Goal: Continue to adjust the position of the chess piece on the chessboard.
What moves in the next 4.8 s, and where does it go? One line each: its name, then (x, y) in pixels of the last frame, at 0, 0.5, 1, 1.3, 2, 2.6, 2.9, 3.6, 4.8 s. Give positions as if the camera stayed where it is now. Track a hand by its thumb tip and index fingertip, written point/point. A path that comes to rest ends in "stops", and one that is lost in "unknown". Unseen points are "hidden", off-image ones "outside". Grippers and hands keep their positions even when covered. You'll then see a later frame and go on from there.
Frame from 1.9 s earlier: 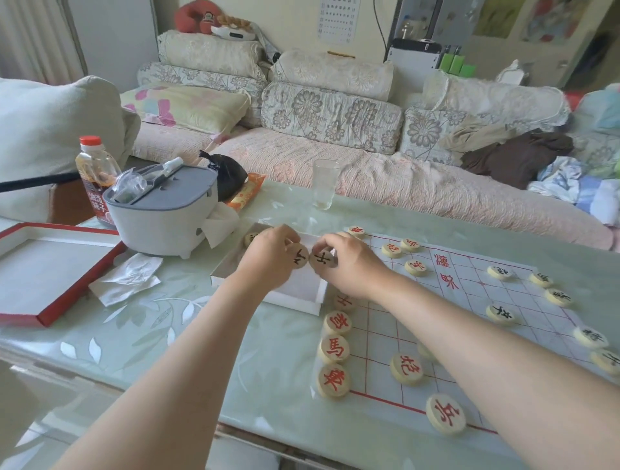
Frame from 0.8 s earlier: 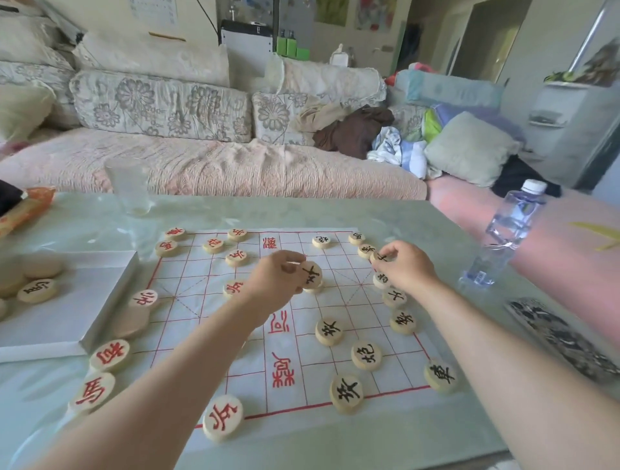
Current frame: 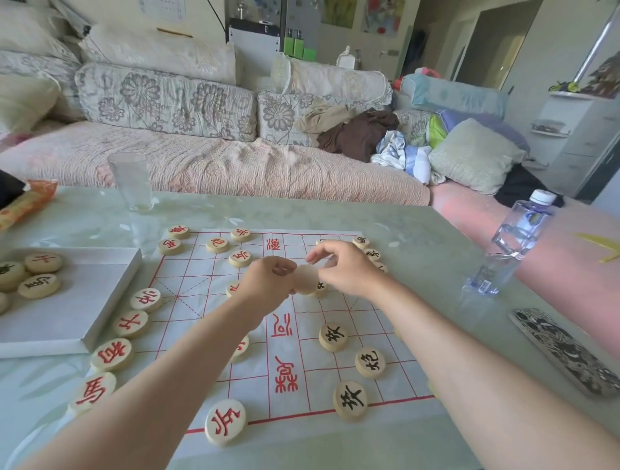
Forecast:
round chess piece with black soldier character: (305, 279) (304, 264) (311, 256) (303, 251) (309, 257) stops
round chess piece with black horse character: (39, 285) (39, 285) (39, 285) (39, 285) (45, 289) (49, 292) (69, 298) (185, 259) (426, 344)
round chess piece with black soldier character: hidden outside outside outside outside outside outside (123, 269) (351, 337)
left hand: (297, 273)/(296, 268) (277, 273)/(277, 258) (281, 301)/(274, 281) (269, 284)/(266, 262) (21, 281)/(39, 263) outside/(11, 309) (22, 313)/(13, 305) (141, 266)/(141, 262) (356, 340)/(351, 309)
right hand: (312, 271)/(309, 264) (292, 267)/(298, 262) (300, 259)/(305, 254) (291, 254)/(290, 251) (67, 270)/(62, 266) (35, 296)/(36, 290) (49, 302)/(54, 290) (168, 265)/(174, 253) (421, 358)/(423, 343)

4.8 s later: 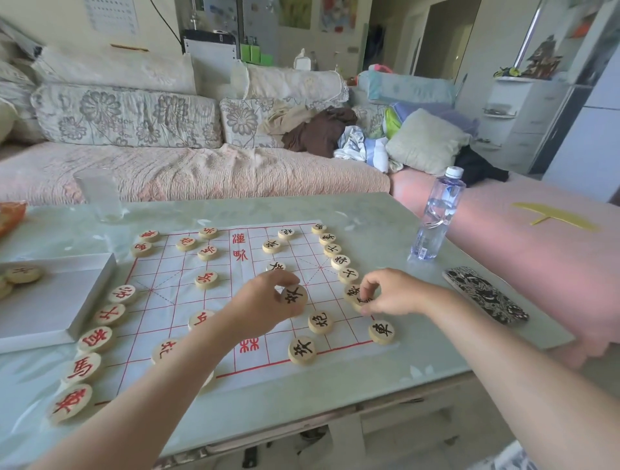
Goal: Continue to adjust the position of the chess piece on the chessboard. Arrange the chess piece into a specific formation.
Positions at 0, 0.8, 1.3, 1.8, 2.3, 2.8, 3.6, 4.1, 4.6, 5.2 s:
round chess piece with black soldier character: (294, 297) (280, 282) (263, 266) (267, 228) stops
round chess piece with red advisor character: (23, 273) (23, 273) (23, 273) (23, 273) (23, 273) (23, 273) (43, 278) (56, 281) (112, 251) (127, 274)
round chess piece with black chariot character: outside outside outside outside outside outside hidden hidden (50, 293) (47, 304)
left hand: (302, 301)/(299, 278) (292, 288)/(290, 270) (252, 265)/(250, 262) (217, 268)/(208, 254) (214, 267)/(207, 260) (166, 252)/(166, 246) outside/(6, 283) outside (53, 291)/(52, 273) outside/(9, 264)
right hand: (361, 312)/(363, 300) (293, 298)/(288, 274) (249, 277)/(254, 265) (262, 232)/(266, 227) (259, 225)/(263, 226) (186, 233)/(184, 234) (30, 284)/(5, 273) (40, 287)/(39, 278) (101, 262)/(114, 250) (88, 242)/(93, 256)

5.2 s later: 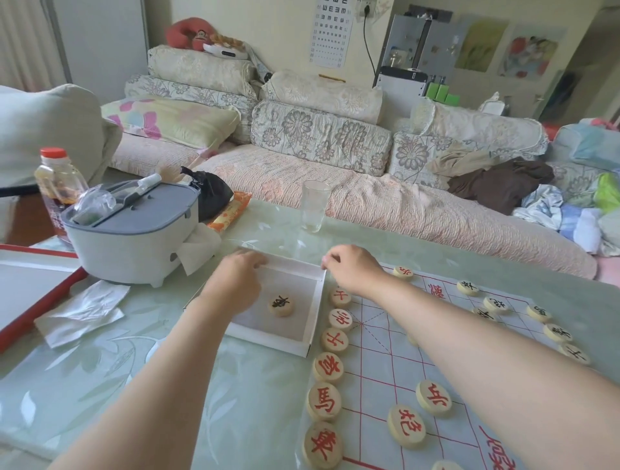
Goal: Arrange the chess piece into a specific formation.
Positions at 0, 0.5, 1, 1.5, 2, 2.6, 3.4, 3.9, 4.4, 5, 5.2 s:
round chess piece with black chariot character: (281, 304) (278, 302) (289, 303) (377, 301) (382, 323) (382, 323) (382, 323) (387, 321) (428, 302) (539, 290) (547, 291)
round chess piece with red elephant character: (245, 276) (252, 281) (258, 286) (321, 271) (354, 281) (350, 279) (342, 282) stops
left hand: (248, 270)/(264, 256) (245, 281)/(255, 259) (266, 291)/(261, 277) (334, 279)/(326, 258) (364, 292)/(354, 269) (330, 291)/(346, 288) (334, 285)/(338, 274) (379, 304)/(381, 292) (422, 307)/(418, 294) (504, 299)/(504, 287) (515, 308)/(509, 299)
right hand: (327, 257)/(324, 271) (278, 306)/(261, 297) (286, 309)/(272, 293) (372, 312)/(369, 295) (359, 271)/(360, 272) (343, 279)/(358, 265) (379, 283)/(360, 284) (381, 326)/(385, 319) (427, 320)/(424, 295) (531, 287)/(537, 287) (538, 289)/(545, 289)

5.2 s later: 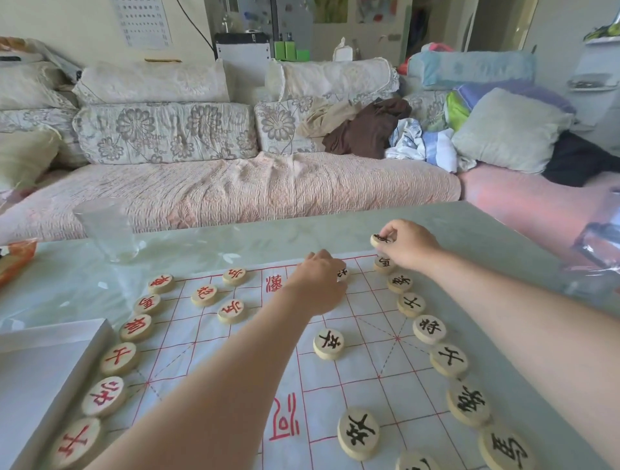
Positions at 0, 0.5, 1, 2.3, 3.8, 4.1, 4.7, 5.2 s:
round chess piece with black chariot character: (382, 240) (373, 253) hidden (372, 254) stops
shallow white cardboard box: (34, 388) (34, 388) (34, 388) outside outside stops
left hand: (344, 276)/(344, 265) (346, 283)/(347, 272) (343, 280)/(343, 266) outside outside outside outside outside
right hand: (371, 242)/(381, 238) (369, 254)/(374, 257) (372, 245)/(360, 252) outside outside outside outside/(218, 436) outside/(202, 411)

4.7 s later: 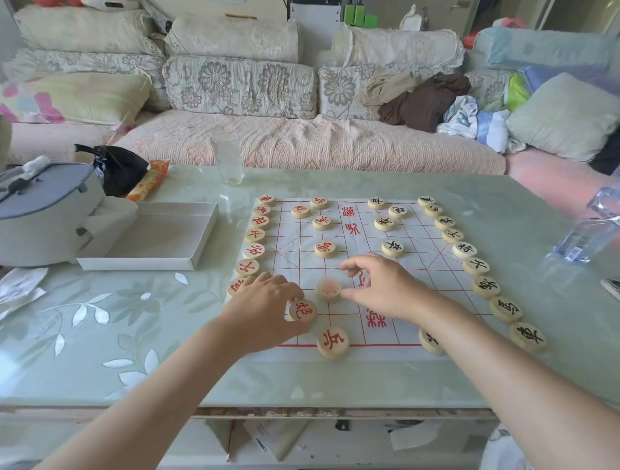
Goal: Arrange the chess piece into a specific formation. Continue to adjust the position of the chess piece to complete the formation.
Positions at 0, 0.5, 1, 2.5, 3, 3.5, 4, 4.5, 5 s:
left hand: (318, 316)/(308, 289) (310, 316)/(308, 285) (311, 319)/(308, 285) (228, 356)/(223, 324) (226, 351)/(215, 325) (213, 306)/(223, 302) (218, 302)/(226, 288) (221, 305)/(232, 291) (224, 350)/(221, 319)
right hand: (340, 289)/(337, 268) (320, 302)/(322, 260) (321, 295)/(321, 266) (223, 353)/(231, 327) (229, 345)/(231, 323) (243, 311)/(238, 298) (230, 316)/(235, 296) (236, 317)/(238, 298) (229, 332)/(238, 314)

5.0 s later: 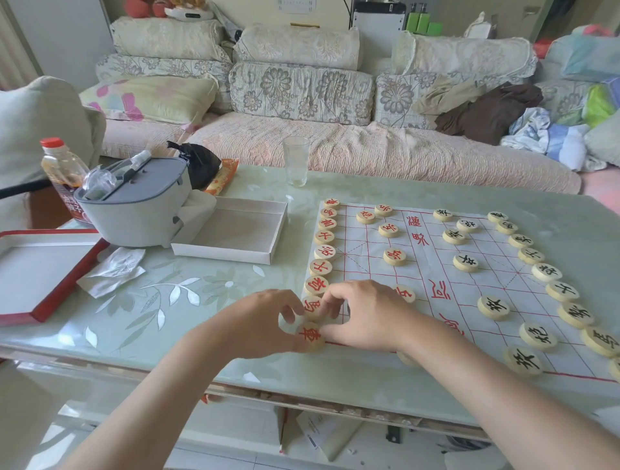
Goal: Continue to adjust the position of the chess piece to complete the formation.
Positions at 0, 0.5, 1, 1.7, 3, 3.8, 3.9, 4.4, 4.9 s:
left hand: (313, 344)/(307, 314) (305, 303)/(297, 293) (302, 280)/(310, 275) (296, 268)/(304, 261) (308, 263)/(312, 255) (309, 246)/(320, 237) (306, 247)/(320, 238) (306, 247)/(315, 235) (307, 236)/(316, 222)
right hand: (317, 327)/(323, 311) (322, 300)/(325, 291) (315, 287)/(324, 278) (335, 265)/(329, 255) (321, 269)/(321, 259) (330, 252)/(331, 245) (331, 249)/(334, 242) (321, 250)/(328, 245) (332, 237)/(330, 230)

